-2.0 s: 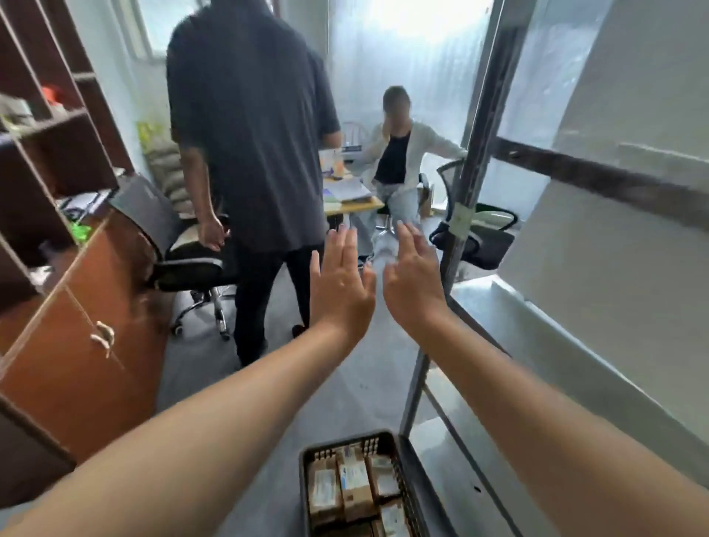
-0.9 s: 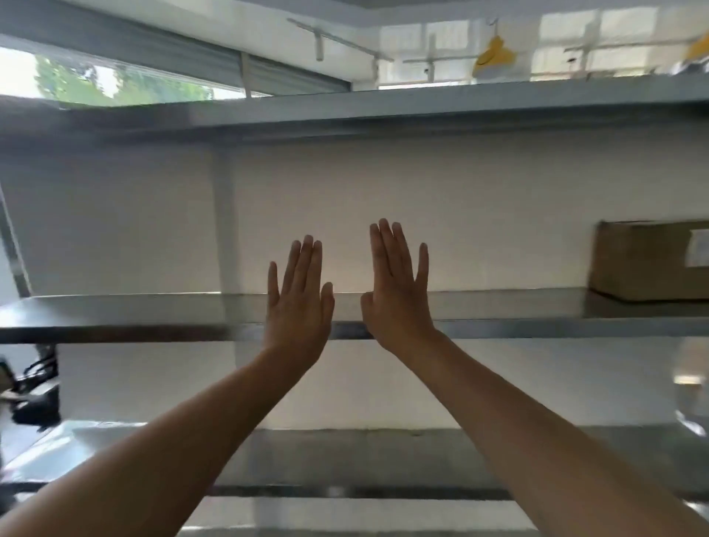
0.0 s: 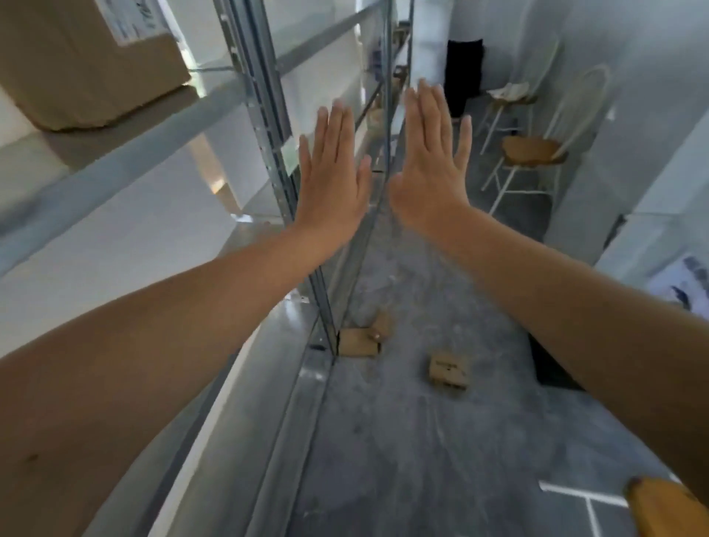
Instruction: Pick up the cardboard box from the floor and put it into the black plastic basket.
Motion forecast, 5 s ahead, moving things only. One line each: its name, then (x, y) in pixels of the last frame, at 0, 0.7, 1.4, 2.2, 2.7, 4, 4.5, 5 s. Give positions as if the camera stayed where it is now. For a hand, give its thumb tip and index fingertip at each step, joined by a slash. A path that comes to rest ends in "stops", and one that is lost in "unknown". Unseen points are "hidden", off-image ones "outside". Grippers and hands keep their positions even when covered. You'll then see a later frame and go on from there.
square cardboard box marked 50: (448, 371) (448, 371) (448, 371) (448, 371) (448, 371) (421, 191) (326, 157) (62, 444)
left hand: (361, 156)/(343, 109) (449, 183)/(438, 156) (454, 192)/(443, 173) (448, 253)/(440, 244) (431, 345)/(431, 350) (396, 191)/(407, 188) (306, 176)/(298, 180) outside
right hand: (413, 173)/(421, 86) (479, 205)/(499, 161) (490, 210)/(502, 179) (491, 278)/(496, 263) (482, 362)/(483, 363) (448, 156)/(436, 173) (366, 113)/(354, 130) (158, 326)/(172, 322)

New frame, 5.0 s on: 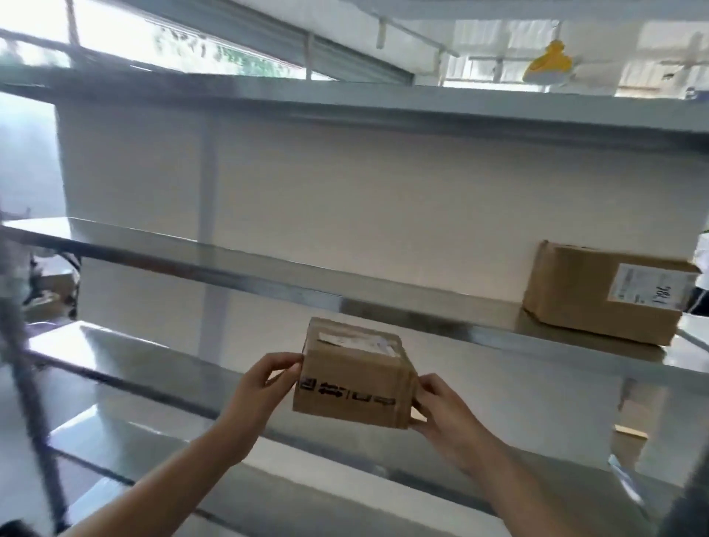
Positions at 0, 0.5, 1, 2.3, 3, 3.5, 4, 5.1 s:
square cardboard box marked 50: (354, 373) (220, 381) (162, 377) outside outside outside outside outside
left hand: (299, 367)/(305, 363) (167, 442)/(142, 390) (148, 438)/(82, 419) outside outside outside outside outside
right hand: (405, 386)/(409, 393) (282, 375)/(270, 362) (208, 333)/(208, 323) outside outside outside outside outside

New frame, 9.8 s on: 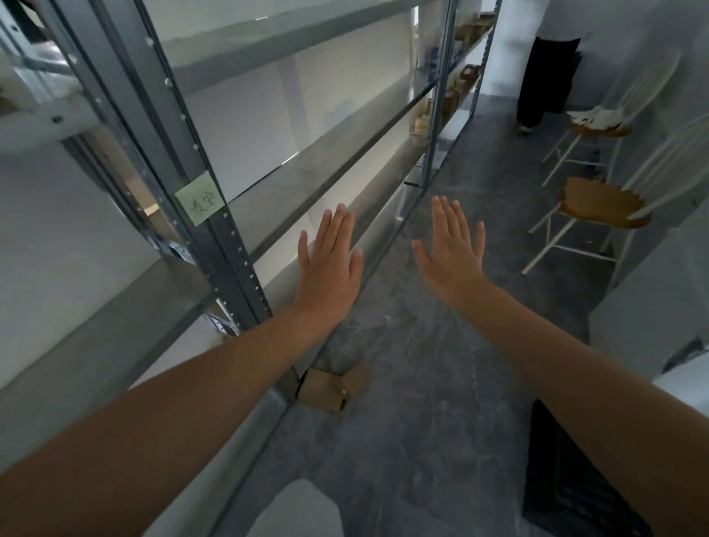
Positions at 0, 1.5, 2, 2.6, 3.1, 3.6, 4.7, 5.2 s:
small narrow cardboard box with white label: (354, 380) (354, 380) (356, 380) (351, 317) (344, 209) (274, 229) hidden hidden
left hand: (353, 246)/(347, 209) (340, 357)/(344, 357) (340, 386)/(346, 386) (334, 318)/(336, 322) (319, 213)/(321, 219) (247, 255)/(237, 249) unknown
right hand: (419, 237)/(441, 196) (380, 355)/(381, 341) (359, 361)/(365, 364) (364, 302)/(361, 308) (366, 188)/(359, 199) (294, 194)/(291, 210) unknown

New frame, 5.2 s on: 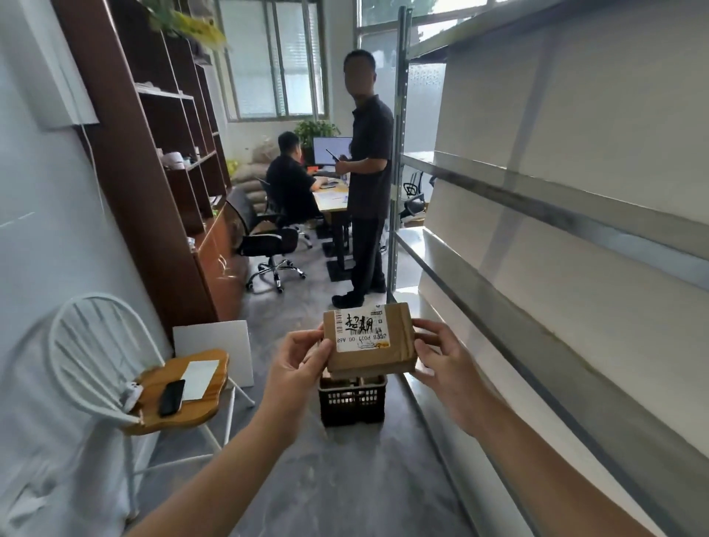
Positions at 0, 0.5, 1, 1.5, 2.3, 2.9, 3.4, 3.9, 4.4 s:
small narrow cardboard box with white label: (370, 339) (302, 321) (283, 296) (294, 279) (353, 253) (314, 237) (302, 240) (335, 229) (352, 225)
left hand: (327, 347)/(326, 339) (268, 337)/(269, 327) (259, 307)/(260, 300) (275, 290)/(271, 285) (331, 257)/(331, 262) (299, 249)/(299, 248) (289, 255)/(289, 252) (318, 240)/(320, 245) (346, 241)/(342, 238)
right hand: (417, 342)/(409, 323) (341, 325)/(336, 311) (319, 307)/(317, 294) (322, 293)/(319, 278) (378, 261)/(374, 258) (339, 243)/(338, 244) (325, 244)/(326, 247) (354, 235)/(351, 234) (361, 239)/(356, 237)

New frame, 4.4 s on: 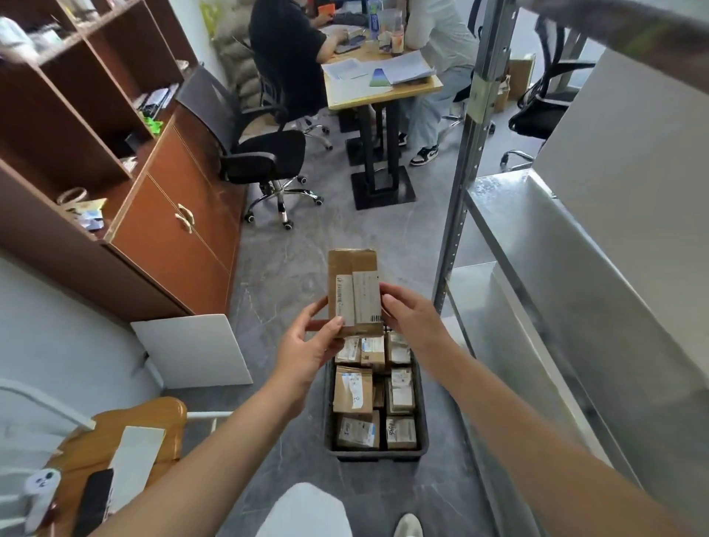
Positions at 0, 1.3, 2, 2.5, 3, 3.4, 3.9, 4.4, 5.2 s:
small narrow cardboard box with white label: (354, 291) (367, 337) (388, 384) (382, 386) (381, 383) (382, 378) (374, 346) hidden hidden
left hand: (342, 316)/(332, 296) (358, 348)/(357, 342) (378, 393)/(378, 384) (375, 395)/(373, 385) (383, 410)/(380, 395) (380, 391)/(379, 382) (376, 281)/(374, 269) outside unknown
right hand: (386, 299)/(373, 284) (378, 352)/(381, 337) (395, 393)/(396, 381) (390, 395)/(388, 383) (386, 392)/(388, 378) (388, 398)/(389, 377) (371, 299)/(384, 277) outside unknown

